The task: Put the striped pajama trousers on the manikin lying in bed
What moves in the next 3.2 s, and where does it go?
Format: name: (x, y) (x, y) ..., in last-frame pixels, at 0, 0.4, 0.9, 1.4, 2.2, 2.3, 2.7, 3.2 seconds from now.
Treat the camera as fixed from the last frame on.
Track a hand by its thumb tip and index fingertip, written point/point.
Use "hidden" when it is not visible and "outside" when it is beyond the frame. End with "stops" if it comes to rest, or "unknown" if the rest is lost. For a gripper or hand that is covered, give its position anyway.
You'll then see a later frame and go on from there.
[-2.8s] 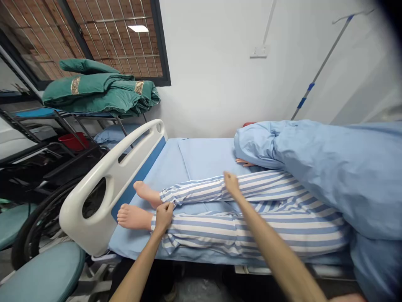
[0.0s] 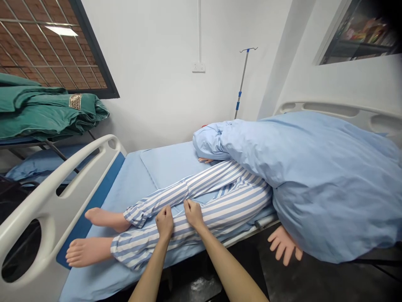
left hand: (168, 207)/(169, 217) (184, 195)/(185, 205) (188, 202)/(189, 212) (197, 194)/(195, 203) (211, 195)/(213, 204) (212, 196)/(213, 205) (218, 185)/(221, 193) (227, 189)/(229, 196)
right hand: (186, 201)/(187, 210) (192, 197)/(190, 206) (195, 190)/(197, 200) (212, 191)/(212, 201) (225, 184)/(227, 193) (229, 185)/(231, 195) (229, 188)/(228, 197) (231, 185)/(231, 195)

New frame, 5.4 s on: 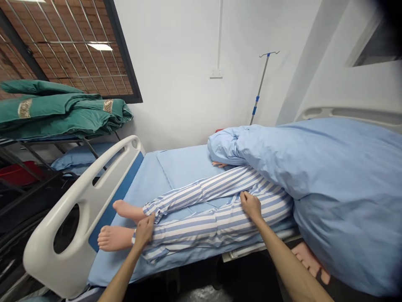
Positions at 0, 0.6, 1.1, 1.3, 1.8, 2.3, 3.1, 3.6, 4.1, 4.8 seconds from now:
left hand: (151, 211)/(153, 219) (152, 218)/(155, 218) (145, 205)/(148, 214) (156, 215)/(159, 219) (157, 214)/(161, 218) (160, 204)/(166, 211) (172, 210)/(175, 215) (175, 201)/(179, 209) (179, 206)/(184, 210) (188, 201)/(190, 210)
right hand: (242, 193)/(243, 200) (153, 209)/(151, 218) (157, 211)/(153, 220) (159, 210)/(155, 219) (167, 204)/(166, 214) (172, 208)/(169, 218) (177, 207)/(176, 216) (184, 204)/(181, 213) (181, 204)/(179, 212) (194, 200)/(191, 210)

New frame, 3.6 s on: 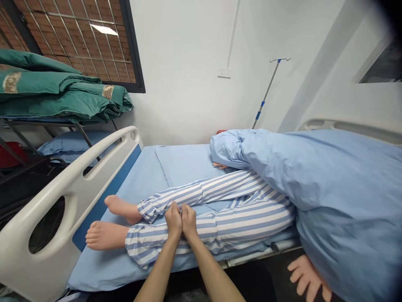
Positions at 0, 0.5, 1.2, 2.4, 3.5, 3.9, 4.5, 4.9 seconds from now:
left hand: (174, 203)/(179, 212) (179, 208)/(183, 213) (189, 204)/(191, 214) (204, 203)/(205, 213) (217, 197)/(216, 207) (218, 204)/(218, 213) (223, 206)/(223, 215) (230, 200)/(231, 209)
right hand: (184, 206)/(180, 216) (181, 207)/(178, 215) (196, 203)/(191, 213) (211, 202)/(206, 212) (223, 200)/(217, 208) (224, 201)/(221, 209) (232, 202)/(228, 210) (237, 202)/(231, 209)

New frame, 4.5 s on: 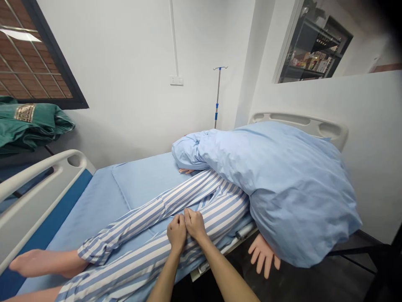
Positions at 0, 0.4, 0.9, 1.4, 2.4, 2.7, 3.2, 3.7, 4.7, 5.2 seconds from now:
left hand: (181, 216)/(183, 225) (186, 207)/(188, 217) (190, 210)/(191, 219) (192, 203)/(193, 212) (202, 204)/(202, 213) (207, 193)/(207, 202) (209, 197)/(210, 205) (211, 192)/(212, 200) (218, 192)/(221, 199) (169, 214)/(163, 225)
right hand: (188, 209)/(186, 218) (192, 207)/(189, 215) (197, 200)/(196, 211) (202, 201)/(200, 210) (208, 196)/(207, 205) (213, 194)/(210, 203) (213, 191)/(212, 201) (218, 191)/(215, 199) (225, 183)/(223, 192) (222, 186)/(223, 194)

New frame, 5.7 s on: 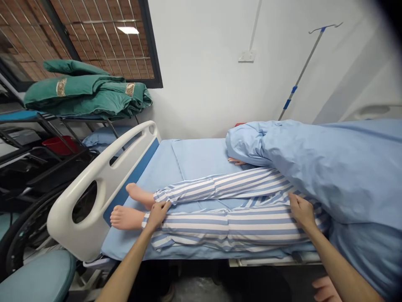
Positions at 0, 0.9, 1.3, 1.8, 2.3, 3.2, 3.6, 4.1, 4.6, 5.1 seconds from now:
left hand: (160, 197)/(159, 207) (156, 199)/(156, 207) (150, 197)/(151, 206) (159, 201)/(161, 209) (162, 201)/(164, 210) (167, 206)/(172, 211) (167, 199)/(166, 210) (174, 206)/(176, 212) (174, 203)/(176, 210) (180, 204)/(182, 210)

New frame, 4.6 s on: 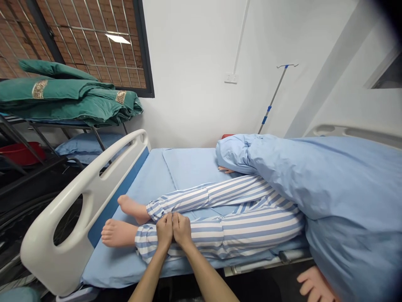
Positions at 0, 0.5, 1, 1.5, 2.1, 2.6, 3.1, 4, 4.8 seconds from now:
left hand: (172, 214)/(174, 222) (178, 215)/(179, 222) (175, 214)/(180, 219) (177, 200)/(178, 211) (183, 213)/(187, 218) (186, 208)/(185, 218) (191, 213)/(193, 220) (195, 207)/(196, 217) (198, 210)/(199, 219)
right hand: (176, 215)/(171, 223) (180, 214)/(175, 222) (180, 211)/(177, 220) (186, 210)/(180, 220) (186, 208)/(184, 219) (191, 210)/(186, 221) (195, 209)/(190, 218) (202, 209)/(197, 218) (203, 210)/(198, 217)

